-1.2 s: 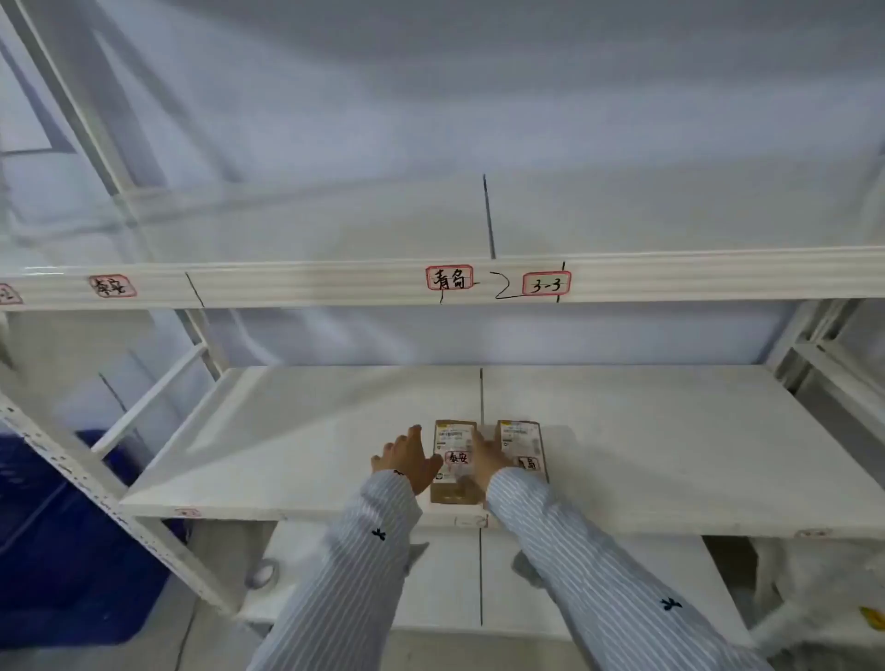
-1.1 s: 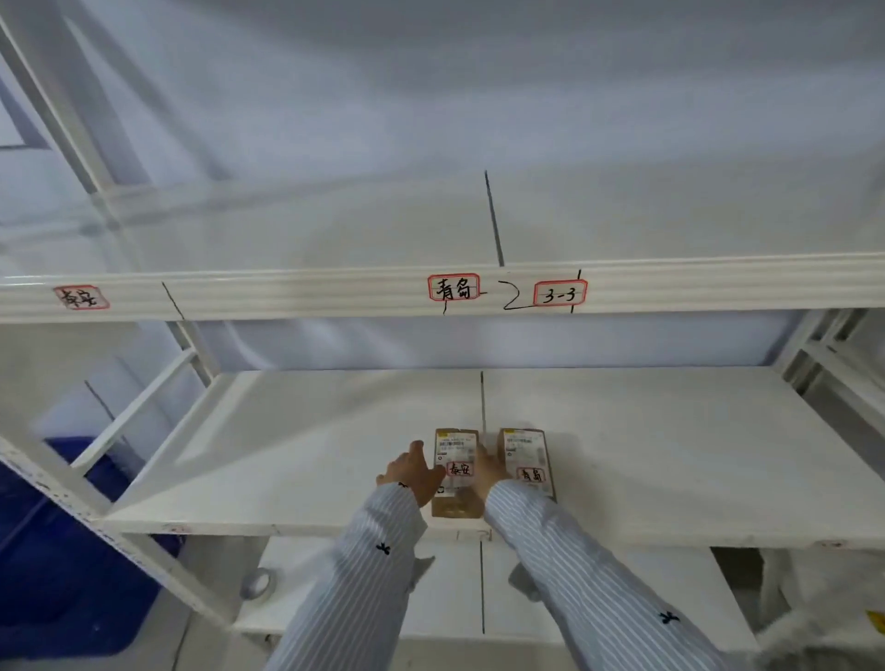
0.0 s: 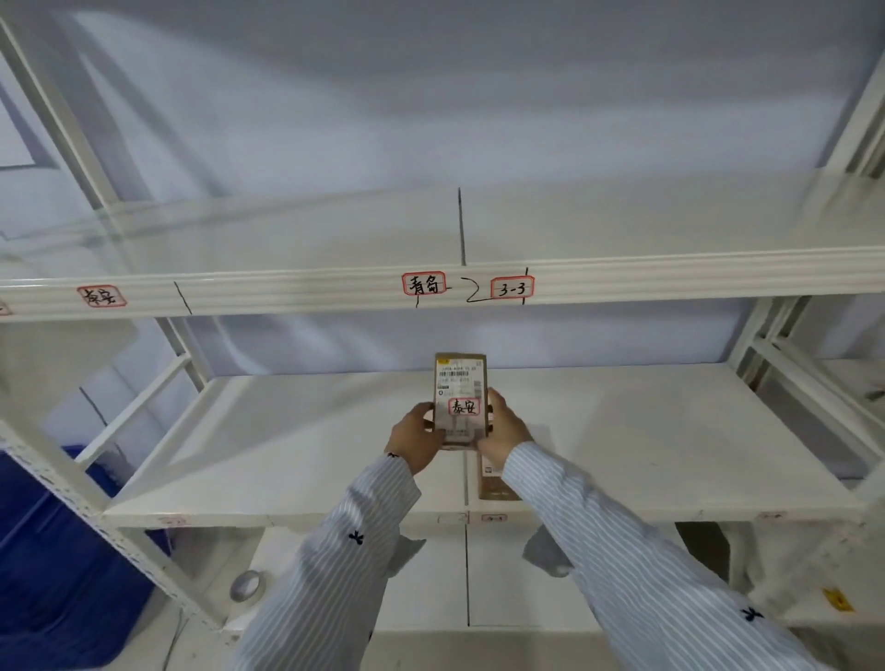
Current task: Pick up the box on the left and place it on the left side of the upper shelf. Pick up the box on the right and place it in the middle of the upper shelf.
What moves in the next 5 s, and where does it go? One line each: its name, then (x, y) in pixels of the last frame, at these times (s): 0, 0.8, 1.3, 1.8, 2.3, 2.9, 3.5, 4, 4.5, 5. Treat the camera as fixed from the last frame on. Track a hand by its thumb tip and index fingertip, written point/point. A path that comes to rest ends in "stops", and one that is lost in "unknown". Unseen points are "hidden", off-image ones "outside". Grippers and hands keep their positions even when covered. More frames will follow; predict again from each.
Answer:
small cardboard box labeled 泰安: (460, 400) (519, 397) (376, 278) (155, 185) (174, 239) (140, 229) stops
left hand: (441, 430)/(436, 406) (506, 479)/(489, 424) (327, 364)/(316, 300) (36, 208)/(43, 171) (51, 226)/(69, 239) (136, 199)/(133, 166) (443, 318)/(430, 261) (509, 465)/(495, 416) (477, 459)/(464, 435) (487, 466)/(483, 461)
right hand: (472, 438)/(474, 392) (553, 492)/(558, 410) (375, 381)/(377, 285) (103, 223)/(74, 170) (94, 234)/(117, 224) (173, 247)/(193, 169) (469, 337)/(491, 257) (533, 487)/(546, 413) (520, 469)/(521, 450) (512, 477)/(510, 459)

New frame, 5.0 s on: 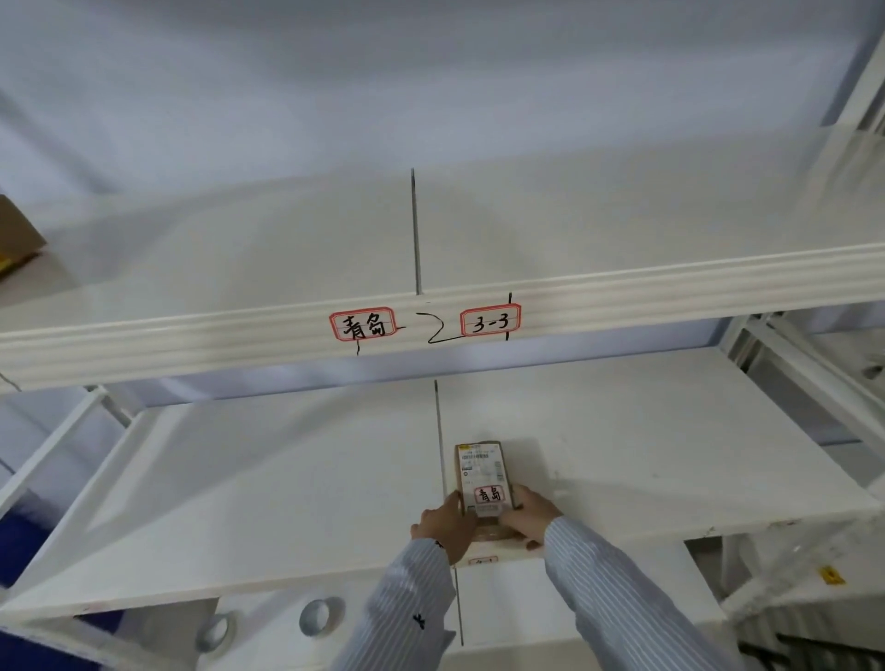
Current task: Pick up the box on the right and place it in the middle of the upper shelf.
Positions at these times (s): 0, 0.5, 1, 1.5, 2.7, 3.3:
small cardboard box labeled 青岛: (484, 488) (489, 471) (511, 477) (551, 529) (332, 189) (352, 218)
left hand: (471, 508)/(465, 496) (474, 509)/(467, 477) (492, 558)/(464, 485) outside/(483, 553) (279, 181)/(287, 187) (298, 173)/(291, 197)
right hand: (502, 521)/(497, 493) (507, 522)/(506, 476) (546, 575)/(553, 483) outside/(635, 539) (336, 213)/(347, 203) (355, 189)/(389, 199)

